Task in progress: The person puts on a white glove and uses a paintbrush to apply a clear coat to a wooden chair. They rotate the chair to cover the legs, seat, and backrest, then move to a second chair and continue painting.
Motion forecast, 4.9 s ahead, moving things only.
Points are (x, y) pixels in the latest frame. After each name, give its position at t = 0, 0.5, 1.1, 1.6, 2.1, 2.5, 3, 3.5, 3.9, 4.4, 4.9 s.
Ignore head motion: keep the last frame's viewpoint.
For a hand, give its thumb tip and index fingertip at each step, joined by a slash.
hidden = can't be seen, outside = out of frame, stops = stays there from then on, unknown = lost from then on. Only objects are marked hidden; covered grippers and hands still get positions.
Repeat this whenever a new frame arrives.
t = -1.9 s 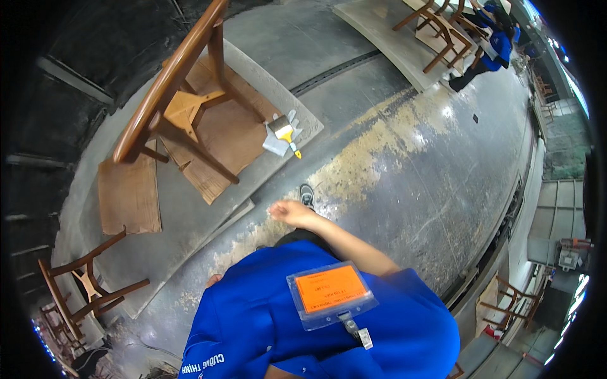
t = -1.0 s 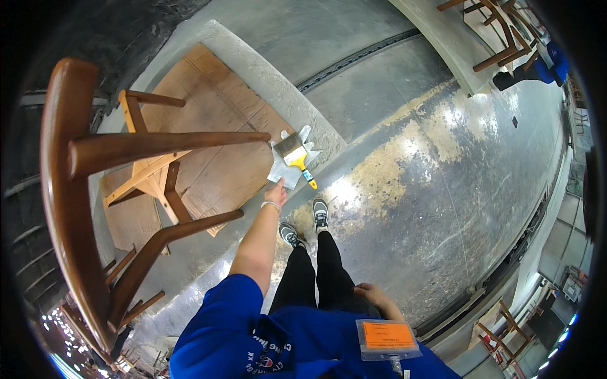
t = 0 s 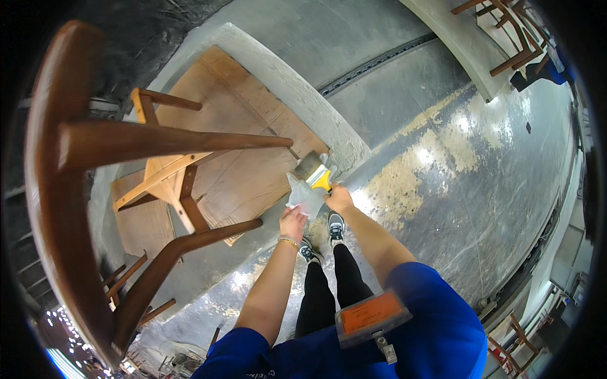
yellow-handled paintbrush: (319, 176) (309, 249) (346, 334) (441, 284) (453, 274) (452, 257) (453, 278) (449, 265) (451, 291) (447, 303) (440, 306)
white glove: (305, 194) (321, 230) (321, 355) (384, 292) (405, 280) (392, 265) (399, 286) (394, 271) (393, 294) (392, 306) (387, 310)
left hand: (298, 205)/(296, 203) (291, 255)/(293, 249) (332, 373)/(332, 353) unknown
right hand: (326, 195)/(332, 187) (308, 262)/(315, 246) (337, 327)/(339, 322) (407, 286)/(412, 280) (419, 277)/(423, 273) (411, 269)/(414, 262) (416, 282)/(420, 277) (410, 272)/(414, 268) (410, 294)/(413, 288) (410, 301)/(414, 296) (405, 305)/(408, 299)

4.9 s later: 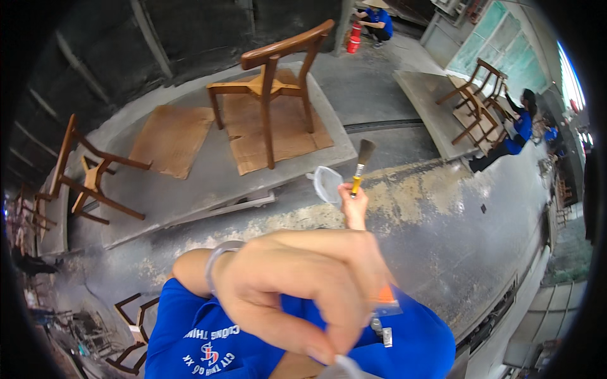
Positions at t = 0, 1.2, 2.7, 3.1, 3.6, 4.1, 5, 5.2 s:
yellow-handled paintbrush: (359, 171) (372, 201) (374, 123) (345, 135) (321, 152) (317, 167) (312, 163) (320, 151)
white glove: (326, 185) (336, 209) (355, 127) (365, 138) (342, 135) (331, 134) (320, 130) (301, 131)
left hand: (322, 364)/(334, 350) (353, 347)/outside (361, 138)/(362, 131) (339, 154)/(344, 148) (313, 149)/(321, 146) (354, 132)/(346, 115) (290, 102)/(319, 96) (286, 100)/(319, 93)
right hand: (338, 187)/(341, 187) (349, 215)/(352, 216) (362, 138)/(364, 137) (344, 148)/(346, 146) (324, 167)/(327, 165) (320, 182)/(317, 176) (312, 184)/(308, 179) (318, 176)/(315, 169)

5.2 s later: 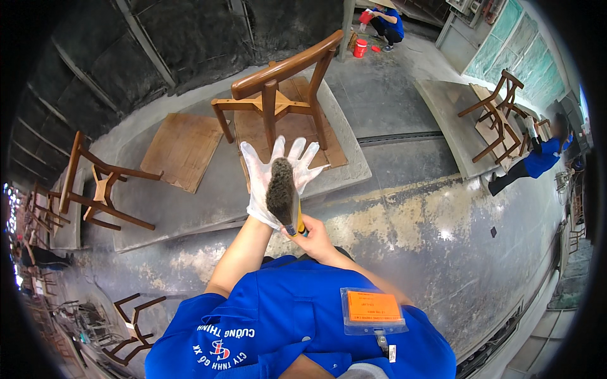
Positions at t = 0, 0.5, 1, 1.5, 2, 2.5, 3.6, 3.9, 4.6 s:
yellow-handled paintbrush: (289, 201) (389, 174) (395, 156) (373, 138) (387, 80) (350, 86) (284, 68) (228, 86) (315, 126)
wooden chair frame: (272, 103) (275, 104) (277, 105) (253, 114) (261, 105) stops
white glove: (266, 180) (267, 140) (264, 126) (213, 136) (212, 194) (223, 279) (199, 269) (198, 262) (197, 243)
left hand: (247, 146)/(290, 132) (289, 119)/(260, 109) (280, 104)/(274, 106) (232, 116)/(234, 119) (219, 175)/(209, 172) (228, 265)/(224, 268) (210, 262)/(209, 264) (207, 253)/(207, 255) (212, 236)/(210, 242)
right hand: (284, 230)/(282, 220) (378, 198)/(395, 187) (387, 182)/(393, 168) (370, 146)/(378, 137) (420, 86)/(405, 73) (367, 89)/(372, 74) (272, 75)/(270, 68) (232, 101)/(233, 92) (315, 118)/(317, 117)

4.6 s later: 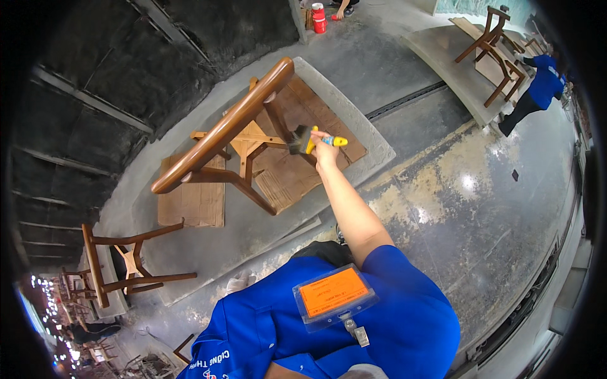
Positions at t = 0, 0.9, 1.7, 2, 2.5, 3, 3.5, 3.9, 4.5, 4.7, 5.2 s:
yellow-handled paintbrush: (311, 140) (306, 126) (273, 177) (261, 173) (272, 197) (303, 189) (389, 255) (384, 136) (305, 151) (301, 161) (332, 185)
wooden chair frame: (249, 138) (249, 138) (249, 138) (249, 138) (249, 138) (249, 138) (256, 132) (238, 129) (221, 121) (223, 117) (225, 115)
white glove: (237, 283) (251, 296) (223, 280) (211, 273) (215, 262) (222, 214) (243, 174) (187, 169) (174, 137) (186, 143) (192, 143)
left hand: (249, 273)/(249, 277) (262, 277)/(258, 279) (233, 266)/(233, 267) (223, 265)/(223, 264) (229, 259)/(229, 253) (240, 201)/(227, 181) (255, 154)/(255, 150) (194, 132)/(199, 145) (175, 108)/(181, 111) (190, 115)/(195, 120) (198, 118)/(205, 124)
right hand: (309, 133)/(309, 129) (314, 124)/(313, 120) (276, 172)/(279, 168) (275, 180)/(278, 172) (274, 190)/(281, 189) (311, 188)/(314, 185) (399, 251)/(400, 248) (384, 139)/(384, 131) (321, 157)/(310, 160) (318, 157)/(309, 163) (339, 185)/(333, 188)

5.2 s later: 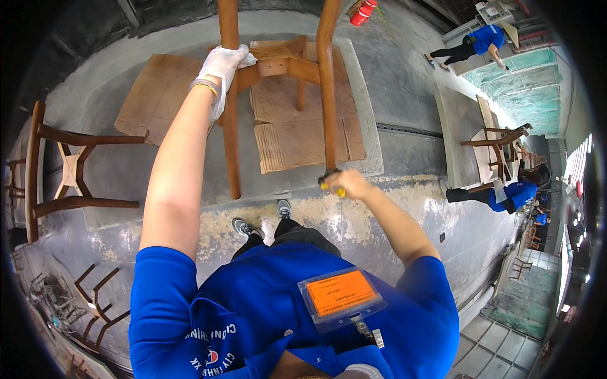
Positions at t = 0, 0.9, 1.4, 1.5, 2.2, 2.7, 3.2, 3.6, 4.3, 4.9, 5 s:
yellow-handled paintbrush: (329, 184) (323, 36) (327, 54) (329, 56) (285, 61) (286, 44) (251, 185) (252, 148) (256, 197) (277, 186) (312, 173)
wooden chair frame: (273, 63) (267, 54) (271, 51) (271, 49) (292, 52) (290, 46) (287, 53) (286, 52) (287, 56) (293, 55) (295, 56)
white glove: (222, 68) (207, 66) (213, 59) (213, 58) (234, 68) (224, 20) (221, 16) (216, 17) (219, 16) (235, 26) (240, 34)
left hand: (249, 48)/(249, 57) (234, 44)/(231, 50) (240, 36)/(234, 44) (240, 37)/(235, 44) (262, 40)/(258, 51) outside outside outside outside outside (274, 10)/(284, 11)
right hand: (335, 187)/(329, 187) (333, 52)/(329, 48) (340, 65)/(340, 67) (335, 74)/(332, 62) (281, 78)/(279, 76) (286, 63)/(287, 61) (262, 196)/(258, 199) (258, 155)/(248, 147) (259, 207)/(259, 207) (284, 198)/(285, 201) (313, 186)/(317, 188)

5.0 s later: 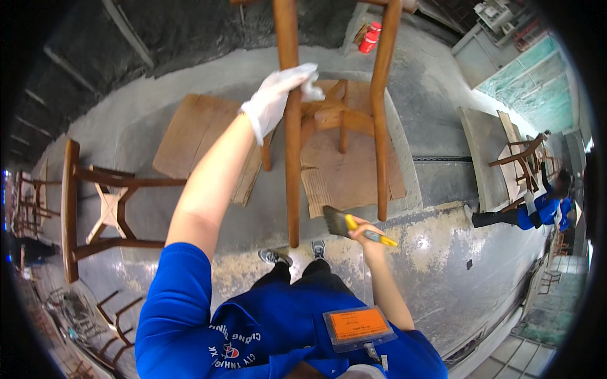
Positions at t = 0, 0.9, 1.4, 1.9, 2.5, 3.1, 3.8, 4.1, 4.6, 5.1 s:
yellow-handled paintbrush: (348, 224) (445, 219) (433, 230) (431, 247) (425, 249) (484, 100) (455, 63) (454, 62) (421, 128) (413, 143)
wooden chair frame: (328, 114) (312, 109) (335, 129) (337, 130) (351, 151) (371, 148) stops
white glove: (275, 97) (376, 115) (415, 121) (305, 115) (296, 183) (316, 198) (264, 238) (248, 249) (250, 254) (252, 259)
left hand: (306, 71)/(314, 69) (397, 85)/(393, 97) (437, 107)/(422, 107) (340, 128)/(320, 108) (328, 182)/(306, 180) (345, 196)/(322, 172) (256, 269)/(253, 265) (265, 238)/(264, 236) (253, 267)/(251, 266) (270, 245)/(268, 244)
right hand: (349, 235)/(353, 237) (448, 224)/(451, 225) (435, 235)/(439, 236) (432, 249)/(436, 250) (427, 253)/(430, 254) (472, 108)/(472, 103) (450, 68)/(454, 63) (443, 67)/(444, 71) (429, 126)/(433, 129) (422, 136)/(428, 140)

